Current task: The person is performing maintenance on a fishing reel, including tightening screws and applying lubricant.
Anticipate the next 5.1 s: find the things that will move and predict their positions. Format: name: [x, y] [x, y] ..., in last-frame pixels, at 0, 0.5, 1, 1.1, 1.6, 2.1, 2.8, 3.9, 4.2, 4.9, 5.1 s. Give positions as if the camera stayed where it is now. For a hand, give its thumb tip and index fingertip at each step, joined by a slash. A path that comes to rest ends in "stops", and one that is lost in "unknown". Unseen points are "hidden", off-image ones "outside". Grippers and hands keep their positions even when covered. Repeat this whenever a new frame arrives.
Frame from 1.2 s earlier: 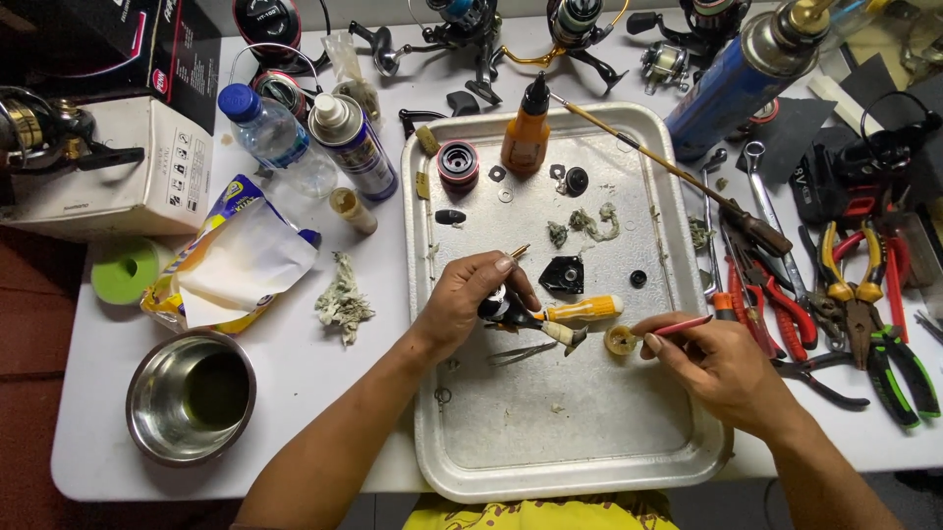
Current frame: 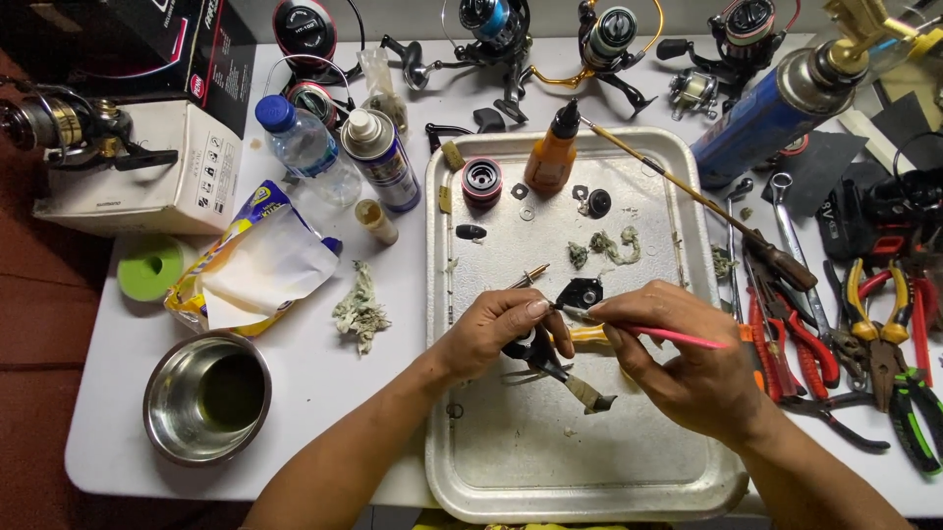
small pink-handled brush: [648, 331] [643, 335] [638, 335] [639, 336] [639, 336] [629, 344] [636, 351] [601, 319] [591, 327] [561, 323] [561, 326]
small metal reel bearing: [554, 306] [551, 312] [549, 310] [549, 310] [551, 310] [549, 308] [554, 317] [555, 328] [551, 331] [542, 337] [539, 339]
left hand: [545, 309]/[566, 342] [543, 317]/[567, 345] [543, 316]/[566, 346] [543, 316]/[567, 346] [546, 316]/[567, 349] [539, 310]/[574, 340] [548, 319]/[570, 351] [564, 329]/[584, 351] [528, 300]/[571, 320] [534, 314]/[573, 309] [532, 331]/[572, 308]
right hand: [605, 334]/[594, 316] [604, 343]/[591, 324] [596, 337]/[585, 318] [600, 338]/[586, 319] [597, 338]/[585, 317] [592, 344]/[578, 325] [602, 350]/[583, 337] [564, 327]/[556, 328] [552, 335]/[558, 321] [565, 333]/[549, 328] [562, 342]/[547, 336]

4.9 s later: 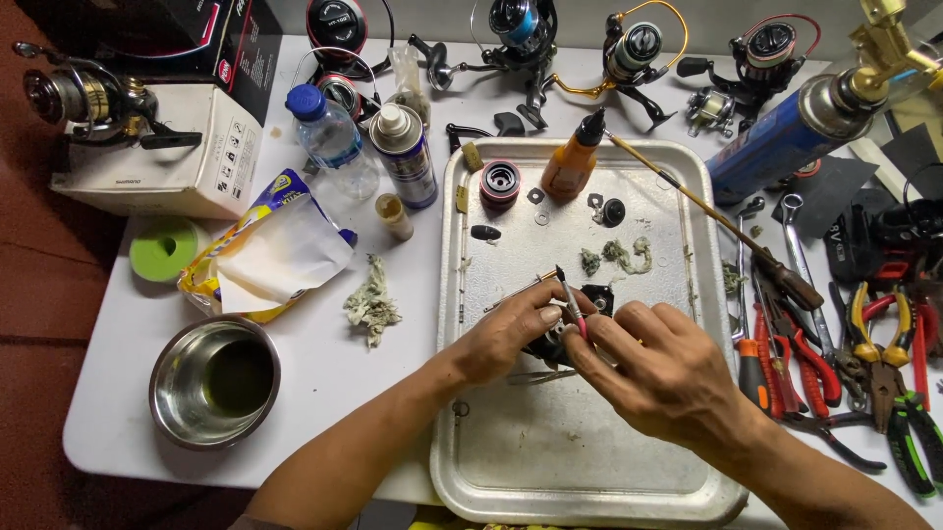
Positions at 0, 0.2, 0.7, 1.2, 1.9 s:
small pink-handled brush: [582, 324] [582, 327] [623, 306] [651, 326] [622, 349]
left hand: [557, 314]/[593, 312] [554, 330]/[591, 311] [552, 356]/[584, 295] [551, 362]/[579, 294] [558, 358]/[580, 292]
right hand: [585, 335]/[570, 328] [582, 343]/[568, 336] [581, 339]/[582, 298] [629, 335]/[606, 326] [589, 352]/[574, 338]

